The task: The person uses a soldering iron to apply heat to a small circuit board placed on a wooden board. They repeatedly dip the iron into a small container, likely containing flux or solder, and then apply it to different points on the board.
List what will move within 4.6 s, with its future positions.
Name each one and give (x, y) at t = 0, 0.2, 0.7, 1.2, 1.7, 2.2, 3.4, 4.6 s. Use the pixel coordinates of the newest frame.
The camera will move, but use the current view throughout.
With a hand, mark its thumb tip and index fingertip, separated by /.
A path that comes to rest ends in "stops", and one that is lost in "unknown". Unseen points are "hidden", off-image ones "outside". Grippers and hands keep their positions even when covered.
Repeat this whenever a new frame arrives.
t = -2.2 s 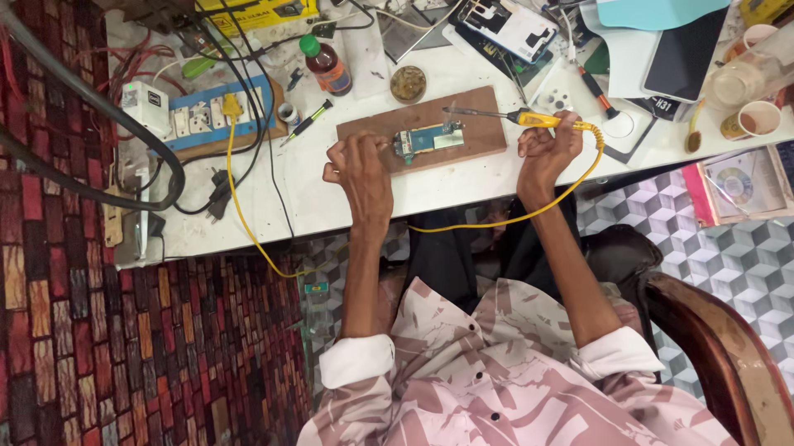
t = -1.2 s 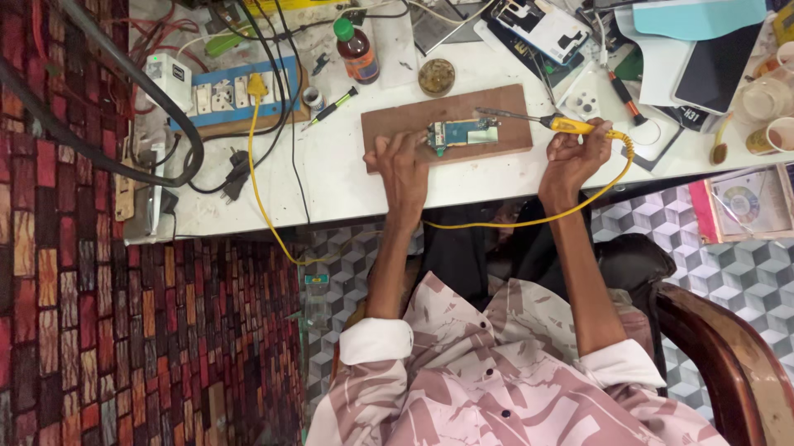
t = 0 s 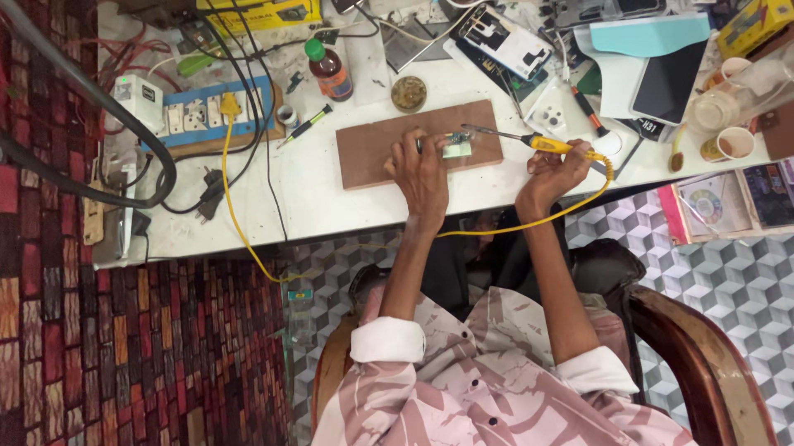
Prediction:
right hand: (592, 145)/(571, 144) (589, 146)/(567, 145) (594, 147)/(572, 145) (589, 146)/(569, 147) (583, 142)/(564, 145) (593, 145)/(571, 146) (582, 142)/(563, 145) (577, 131)/(561, 132)

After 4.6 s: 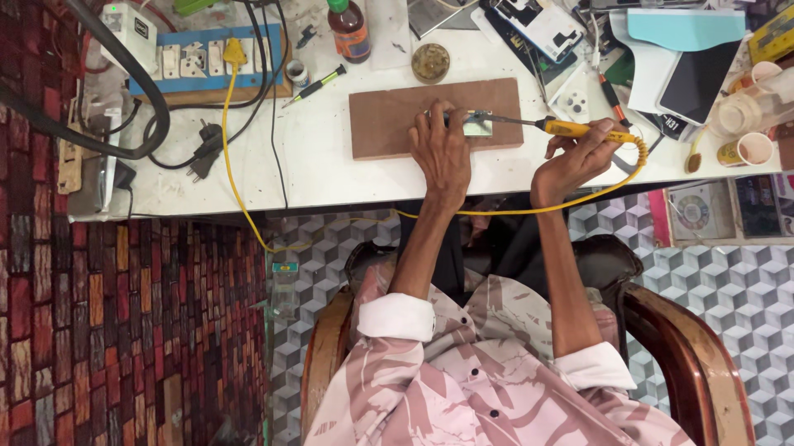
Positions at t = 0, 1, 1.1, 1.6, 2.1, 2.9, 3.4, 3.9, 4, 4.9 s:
yellow soldering iron: (558, 128) (558, 125) (557, 123) (553, 118) (549, 114) (548, 115) (574, 116) (550, 125) (544, 123) (539, 128)
left hand: (461, 134)/(463, 113) (458, 136)/(464, 113) (458, 136)/(464, 114) (457, 134)/(462, 113) (459, 137)/(463, 114) (455, 135)/(461, 118) (411, 119)/(408, 116) (392, 113)/(389, 106) stops
right hand: (611, 126)/(591, 126) (609, 118)/(589, 119) (607, 116)/(589, 117) (603, 106)/(583, 108) (594, 100)/(579, 105) (588, 99)/(576, 105) (636, 117)/(615, 113) (594, 118)/(583, 121) (585, 116)/(577, 118) (572, 121)/(566, 128)

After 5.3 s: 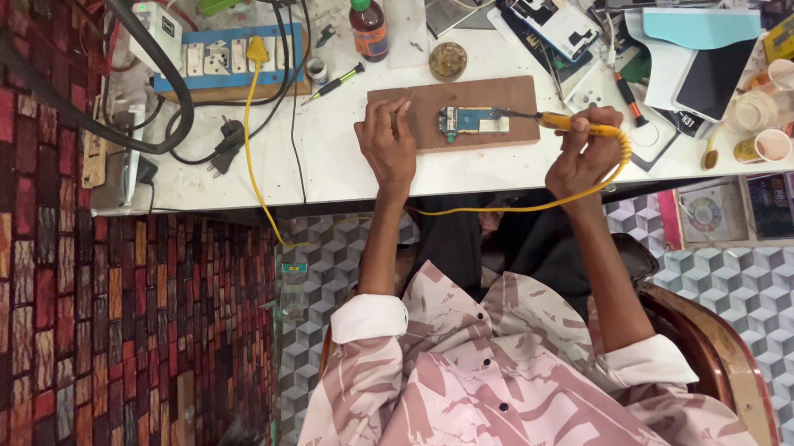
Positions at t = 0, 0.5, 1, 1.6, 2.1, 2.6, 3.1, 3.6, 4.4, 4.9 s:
yellow soldering iron: (553, 120) (541, 100) (536, 103) (599, 113) (594, 125) (593, 125) (602, 126) (610, 126) (608, 126) (602, 127)
small blue circuit board: (474, 120) (474, 120) (474, 120) (474, 120) (486, 115) (484, 113) (483, 110) (492, 111) (489, 112) (454, 108)
left hand: (403, 107)/(402, 104) (409, 126)/(411, 123) (396, 136)/(402, 130) (379, 127)/(383, 118) (475, 108)/(482, 100) (470, 108)/(462, 77) (505, 112)/(509, 83) (493, 109)/(495, 92) (478, 109)/(478, 98) (447, 107)/(442, 98)
right hand: (580, 117)/(578, 120) (561, 86)/(560, 92) (552, 89)/(553, 101) (650, 125)/(636, 116) (647, 135)/(624, 128) (642, 134)/(618, 130) (653, 142)/(629, 136) (661, 140)/(637, 134) (657, 140)/(633, 136) (654, 137)/(628, 133)

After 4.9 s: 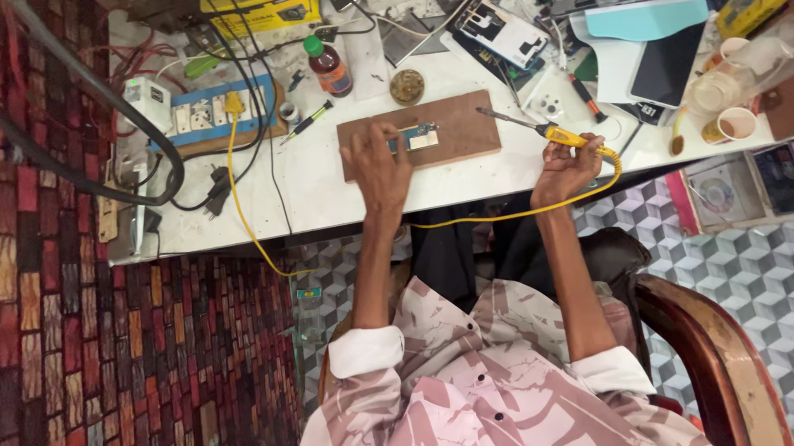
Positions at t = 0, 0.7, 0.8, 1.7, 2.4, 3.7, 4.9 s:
yellow soldering iron: (557, 135) (510, 138) (514, 136) (504, 138) stops
left hand: (399, 141)/(392, 134) (412, 146)/(401, 132) (408, 145)/(397, 131) (409, 143)/(405, 127) (411, 144)/(407, 139) (410, 151)/(411, 154) (409, 150)/(411, 154)
right hand: (605, 140)/(583, 138) (558, 135)/(538, 132) (561, 132)/(542, 133) (549, 130)/(532, 134) (544, 131)/(529, 134) (543, 134)/(530, 134) (538, 136)/(528, 135)

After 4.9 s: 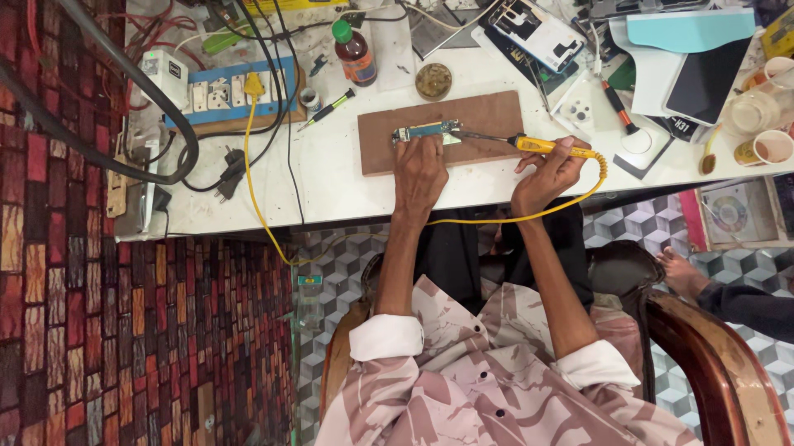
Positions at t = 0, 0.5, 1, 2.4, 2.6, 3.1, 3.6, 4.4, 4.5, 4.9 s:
yellow soldering iron: (528, 144) (527, 145) (527, 145) (490, 69) (485, 71) (481, 72) (485, 75) stops
left hand: (435, 146)/(437, 150) (434, 145)/(437, 151) (434, 144)/(436, 149) (379, 134)/(361, 131) (364, 137)/(346, 137) (366, 135)/(353, 135) (357, 135)/(348, 133) (357, 142)/(353, 138) stops
right hand: (571, 142)/(559, 141) (570, 145)/(558, 144) (569, 145)/(558, 143) (527, 57)/(518, 61) (514, 57)/(508, 65) (511, 57)/(505, 66) (518, 62)/(511, 67) stops

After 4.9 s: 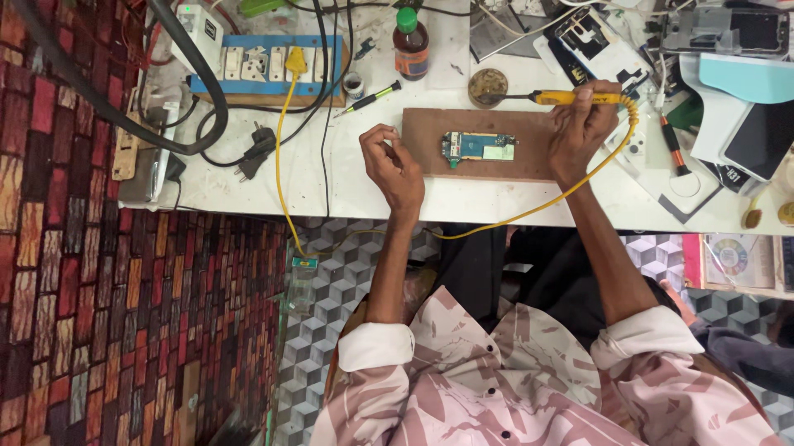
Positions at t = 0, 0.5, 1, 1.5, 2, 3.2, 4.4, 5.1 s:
yellow soldering iron: (548, 98) (582, 88) (609, 147) (601, 141) (611, 155) (607, 173) (597, 179) (604, 176)
left hand: (396, 140)/(395, 137) (398, 137)/(394, 135) (409, 122)/(399, 131) (412, 112)/(402, 116) (423, 136)/(404, 131) (497, 160)/(498, 158) (504, 164)/(505, 162) (503, 159)/(511, 153)
right hand: (588, 90)/(579, 93) (636, 88)/(623, 86) (654, 153)/(629, 154) (639, 143)/(619, 151) (649, 155)/(628, 161) (663, 181)/(633, 178) (652, 186)/(632, 180) (658, 184)/(636, 179)

